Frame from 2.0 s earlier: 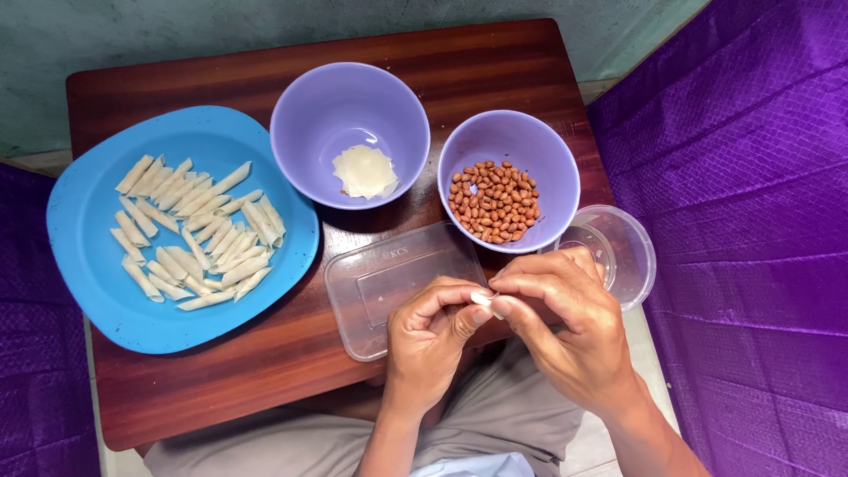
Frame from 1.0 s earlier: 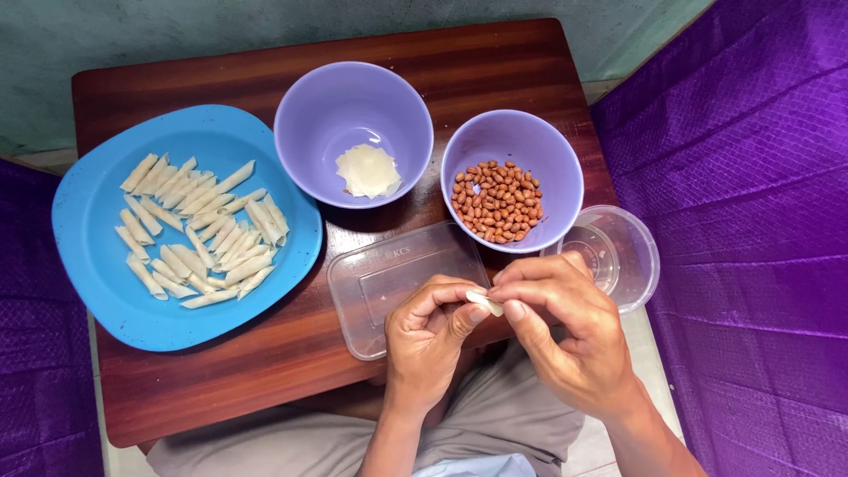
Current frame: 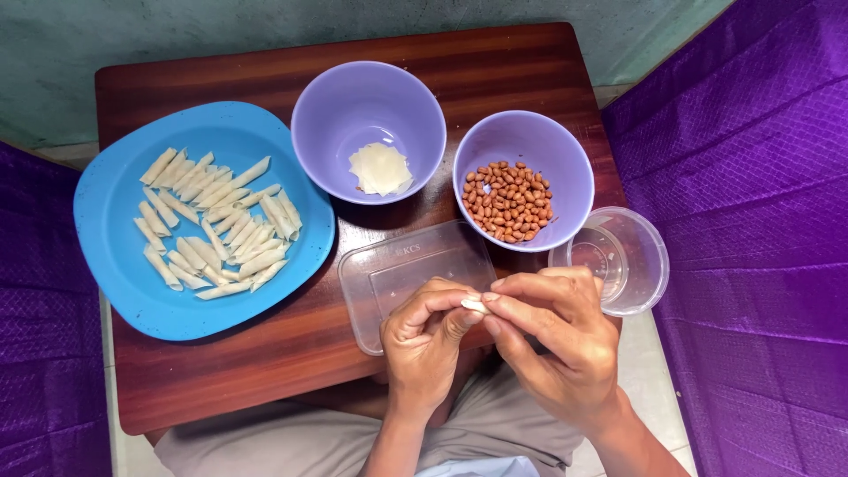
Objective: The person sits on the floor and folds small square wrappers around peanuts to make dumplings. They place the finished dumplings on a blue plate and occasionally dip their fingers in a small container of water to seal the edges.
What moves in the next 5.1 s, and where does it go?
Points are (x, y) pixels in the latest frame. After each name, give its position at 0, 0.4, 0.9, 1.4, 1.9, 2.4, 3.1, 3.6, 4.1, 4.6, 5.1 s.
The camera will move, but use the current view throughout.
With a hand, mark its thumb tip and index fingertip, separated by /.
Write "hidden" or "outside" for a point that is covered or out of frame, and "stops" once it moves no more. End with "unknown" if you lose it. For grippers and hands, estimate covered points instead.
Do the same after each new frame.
rolled white dumpling: (474, 305) (468, 307) (472, 313) (453, 309) (446, 311) (370, 331) (153, 248) (170, 240) stops
left hand: (482, 316)/(477, 304) (476, 318)/(471, 308) (473, 323)/(469, 312) (460, 321)/(453, 312) (453, 323)/(446, 314) (373, 343)/(374, 327) (58, 292)/(61, 270) (56, 293)/(68, 270) (266, 210)/(260, 182) (369, 178)/(369, 165) (362, 177)/(356, 176)
right hand: (485, 323)/(485, 300) (480, 328)/(482, 311) (477, 328)/(494, 307) (467, 332)/(464, 316) (457, 328)/(470, 318) (388, 340)/(374, 319) (167, 252)/(183, 252) (177, 245)/(211, 260) (365, 251)/(358, 224) (380, 256)/(378, 236) (377, 234)/(369, 225)

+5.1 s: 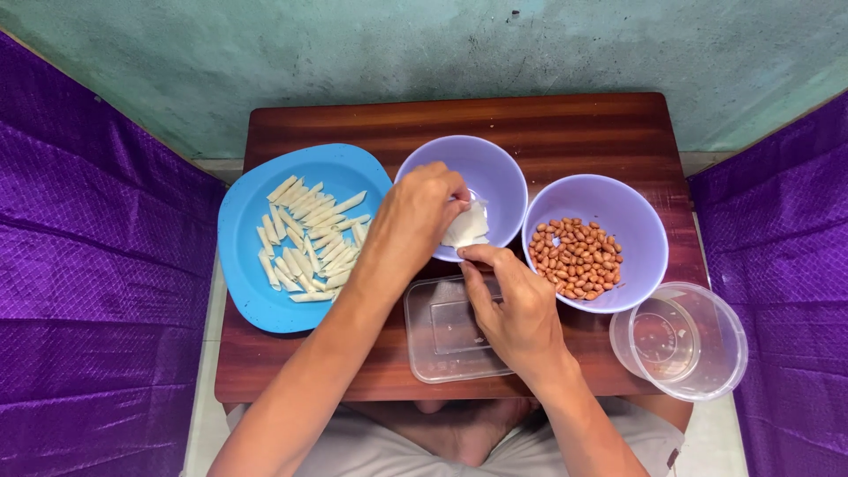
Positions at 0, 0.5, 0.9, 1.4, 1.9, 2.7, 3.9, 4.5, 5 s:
small square white wrapper: (466, 224) (473, 228) (471, 225) (462, 305) (508, 326) (495, 351) (479, 340) (458, 350) (465, 351)
left hand: (458, 208)/(453, 207) (455, 223)/(459, 210) (465, 209)/(465, 209) (442, 308)/(440, 301) (489, 337)/(485, 326) (490, 383)/(484, 322) (469, 336)/(464, 303) (455, 337)/(437, 355) (456, 362)/(455, 357)
right hand: (468, 264)/(463, 254) (472, 274)/(496, 241) (474, 271)/(498, 231) (512, 321)/(536, 303) (564, 359)/(578, 399) (509, 364)/(539, 343) (492, 343)/(505, 311) (479, 351)/(498, 316) (491, 358)/(510, 324)

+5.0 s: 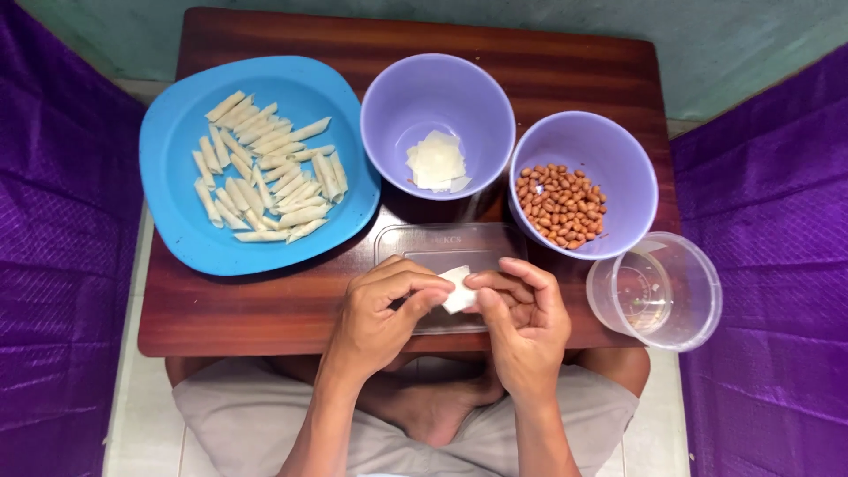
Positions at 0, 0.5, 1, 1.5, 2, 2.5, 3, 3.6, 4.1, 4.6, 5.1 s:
small square white wrapper: (457, 289) (456, 271) (476, 274) (461, 274) (466, 272) hidden hidden hidden hidden hidden hidden
left hand: (448, 297)/(448, 293) (439, 266)/(442, 246) (450, 272)/(456, 247) (451, 268)/(460, 248) (454, 264)/(458, 247) (535, 241)/(542, 204) (539, 223)/(528, 222) (535, 230)/(549, 217) stops
right hand: (483, 298)/(504, 264) (470, 287)/(490, 242) (495, 282)/(501, 233) (462, 282)/(488, 233) (476, 282)/(488, 282) (584, 218)/(579, 181) (580, 190)/(561, 175) (630, 189)/(626, 176) (594, 173)/(583, 147) (567, 214)/(548, 184) (615, 167)/(600, 144)

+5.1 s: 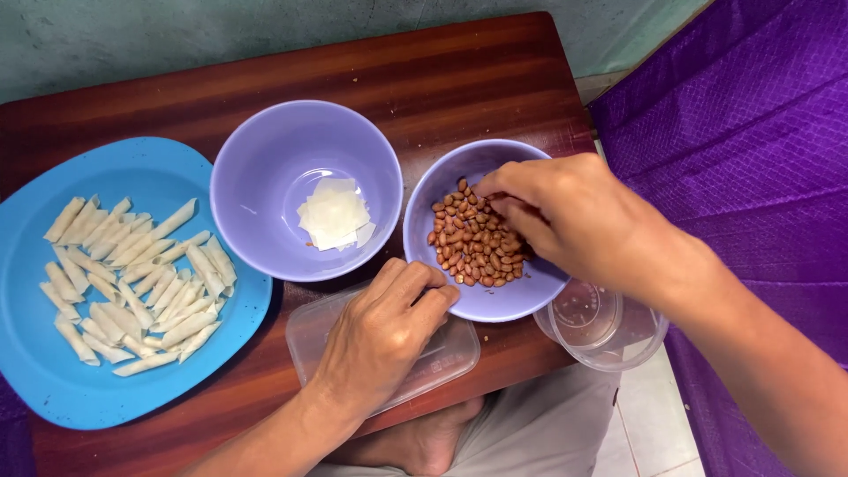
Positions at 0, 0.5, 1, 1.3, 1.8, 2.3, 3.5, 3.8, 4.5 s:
left hand: (442, 304)/(454, 292) (444, 305)/(454, 296) (444, 307)/(458, 292) (445, 306)/(460, 293) (447, 312)/(461, 297) (449, 315)/(462, 293) (360, 402)/(361, 390) stops
right hand: (512, 211)/(488, 188) (494, 204)/(477, 190) (502, 243)/(489, 230) (494, 235)/(495, 229) (479, 216)/(471, 194) (474, 216)/(477, 207) (380, 395)/(375, 392) (378, 404)/(371, 395) (372, 400)/(372, 393)

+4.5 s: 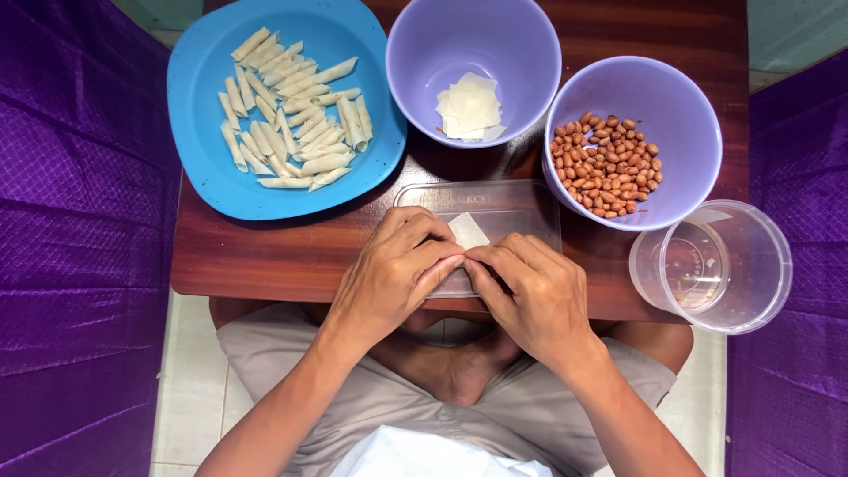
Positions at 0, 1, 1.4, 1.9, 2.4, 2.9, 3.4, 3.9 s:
small square white wrapper: (466, 235) (464, 230) (465, 227) (464, 226) (460, 228) (458, 222) stops
left hand: (456, 258)/(458, 256) (454, 254)/(456, 251) (452, 251)/(456, 250) (454, 250)/(454, 246) (456, 249)/(456, 245) (452, 245)/(454, 241) (453, 240)/(455, 236) (452, 238)/(455, 232)
right hand: (473, 262)/(472, 258) (466, 254)/(466, 249) (467, 258)/(462, 251) (467, 255)/(466, 246) (469, 250)/(467, 242) (466, 237)/(468, 236) (469, 232)/(468, 233) (468, 230)/(473, 236)

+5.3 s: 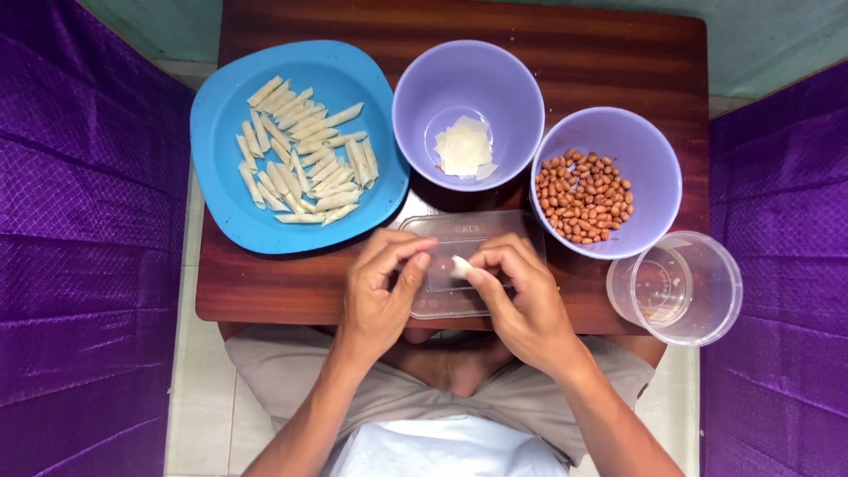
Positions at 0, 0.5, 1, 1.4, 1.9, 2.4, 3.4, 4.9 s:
small square white wrapper: (460, 268) (482, 282) (475, 269) (473, 289) (480, 294) (485, 293) (506, 282) (547, 291)
left hand: (427, 256)/(440, 243) (476, 292)/(484, 274) (479, 279)/(470, 272) (490, 305)/(469, 293) (484, 299)/(478, 293) (472, 282)/(469, 273) (505, 302)/(503, 305) (550, 299)/(549, 292)
right hand: (470, 270)/(468, 274) (477, 280)/(474, 296) (476, 291)/(474, 276) (480, 312)/(471, 299) (476, 311)/(476, 302) (487, 306)/(489, 294) (511, 289)/(495, 289) (568, 291)/(555, 294)

